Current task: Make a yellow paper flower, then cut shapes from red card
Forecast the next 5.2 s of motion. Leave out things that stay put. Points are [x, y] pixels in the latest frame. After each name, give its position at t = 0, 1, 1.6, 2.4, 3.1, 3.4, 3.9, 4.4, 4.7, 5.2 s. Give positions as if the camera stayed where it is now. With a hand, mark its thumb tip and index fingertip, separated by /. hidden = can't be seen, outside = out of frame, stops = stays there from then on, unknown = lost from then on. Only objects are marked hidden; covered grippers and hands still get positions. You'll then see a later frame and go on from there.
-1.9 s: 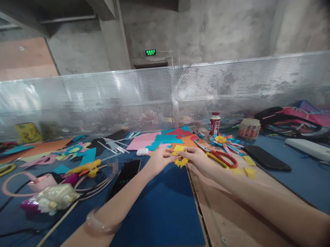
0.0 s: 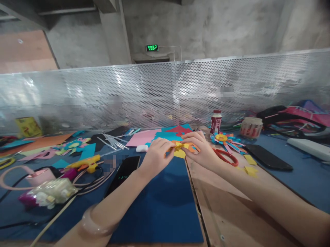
yellow paper flower: [180, 147] [179, 151] [179, 155] [180, 152] [195, 146] [195, 146] [190, 143] [193, 145] [194, 145] [196, 146]
left hand: [173, 150]/[176, 148] [177, 152]/[178, 152] [176, 150]/[175, 146] [181, 154]/[177, 145] [200, 152]/[195, 144] [197, 150]/[193, 144] [194, 146]/[188, 138] [196, 147]/[189, 141] [197, 147]/[190, 141] [199, 150]/[195, 143]
right hand: [184, 149]/[180, 144] [183, 149]/[180, 152] [180, 150]/[181, 154] [182, 148]/[184, 154] [203, 140]/[205, 148] [208, 134]/[200, 140] [207, 142]/[202, 142] stops

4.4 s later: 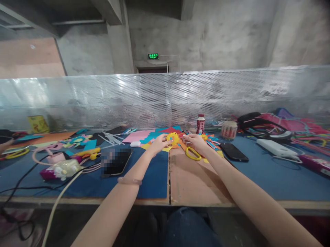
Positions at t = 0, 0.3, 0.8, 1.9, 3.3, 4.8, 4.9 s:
left hand: [173, 141]/[171, 137] [174, 141]/[171, 138] [175, 143]/[174, 138] [165, 141]/[173, 138] [165, 140]/[171, 137] [170, 139]/[169, 137] [170, 140]/[170, 138]
right hand: [183, 136]/[182, 139] [183, 136]/[182, 139] [183, 136]/[182, 139] [177, 141]/[179, 146] [178, 140]/[178, 144] [180, 137]/[179, 139] [180, 136]/[179, 138]

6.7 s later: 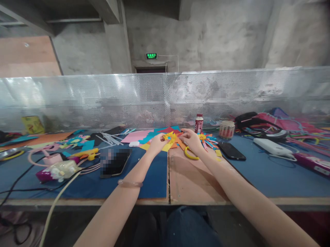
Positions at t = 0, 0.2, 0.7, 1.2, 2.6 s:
right hand: [180, 137]/[181, 130] [180, 137]/[181, 130] [186, 131]/[187, 129] [222, 117]/[228, 118] [175, 139]/[178, 142]

